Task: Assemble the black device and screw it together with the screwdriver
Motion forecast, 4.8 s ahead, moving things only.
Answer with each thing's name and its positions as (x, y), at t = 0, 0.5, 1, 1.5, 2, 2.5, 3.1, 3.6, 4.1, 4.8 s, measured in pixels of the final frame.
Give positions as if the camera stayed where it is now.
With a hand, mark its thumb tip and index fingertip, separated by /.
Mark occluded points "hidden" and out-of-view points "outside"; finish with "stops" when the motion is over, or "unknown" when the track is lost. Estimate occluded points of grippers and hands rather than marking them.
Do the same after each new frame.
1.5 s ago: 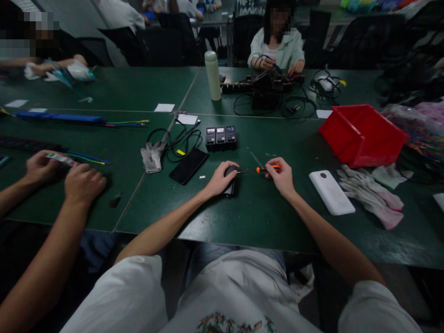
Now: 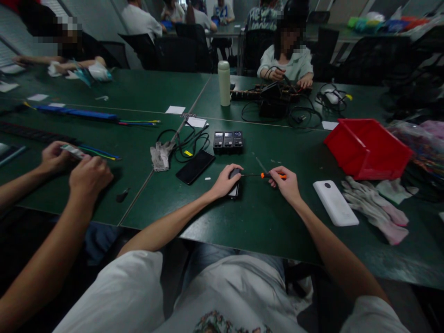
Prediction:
black device: (234, 185) (234, 184) (233, 181) (230, 179) (230, 179) (230, 179) (230, 179) (231, 179) (217, 167) (209, 142)
left hand: (239, 174)/(243, 170) (239, 173)/(243, 169) (237, 167)/(239, 165) (233, 164)/(234, 163) (234, 164)/(234, 162) (234, 164)/(234, 162) (235, 166)/(235, 163) (233, 167)/(235, 162) (223, 152)/(224, 151) (215, 129)/(213, 129)

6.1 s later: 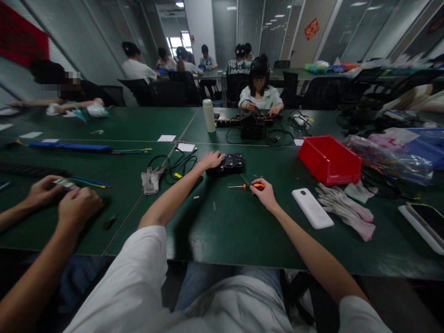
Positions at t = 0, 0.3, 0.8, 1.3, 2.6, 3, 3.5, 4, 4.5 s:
black device: (239, 162) (239, 162) (239, 162) (239, 162) (239, 162) (239, 162) (241, 162) (254, 169) (251, 170)
left hand: (224, 156)/(220, 156) (206, 169)/(203, 159) (196, 188)/(188, 175) (199, 184)/(191, 172) (207, 181)/(205, 167) (238, 173)/(241, 156) (241, 172)/(245, 156) (255, 180)/(257, 157) (254, 182)/(251, 160)

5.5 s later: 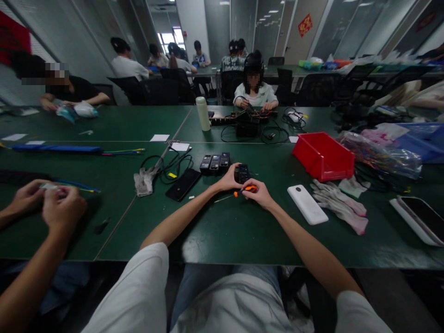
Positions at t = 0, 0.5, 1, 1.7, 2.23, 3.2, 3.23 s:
orange and black screwdriver: (240, 192) (256, 175) (253, 180) (250, 185) (258, 188) stops
black device: (243, 174) (245, 191) (245, 194) (246, 197) (246, 199) (243, 197) (242, 197)
left hand: (245, 189)/(243, 164) (248, 207)/(246, 178) (239, 204)/(234, 173) (235, 211)/(231, 178) (245, 213)/(246, 186) unknown
right hand: (244, 192)/(245, 188) (258, 176)/(260, 177) (253, 181)/(255, 180) (253, 187)/(249, 184) (243, 216)/(245, 183) (241, 217)/(247, 179) (242, 217)/(247, 179)

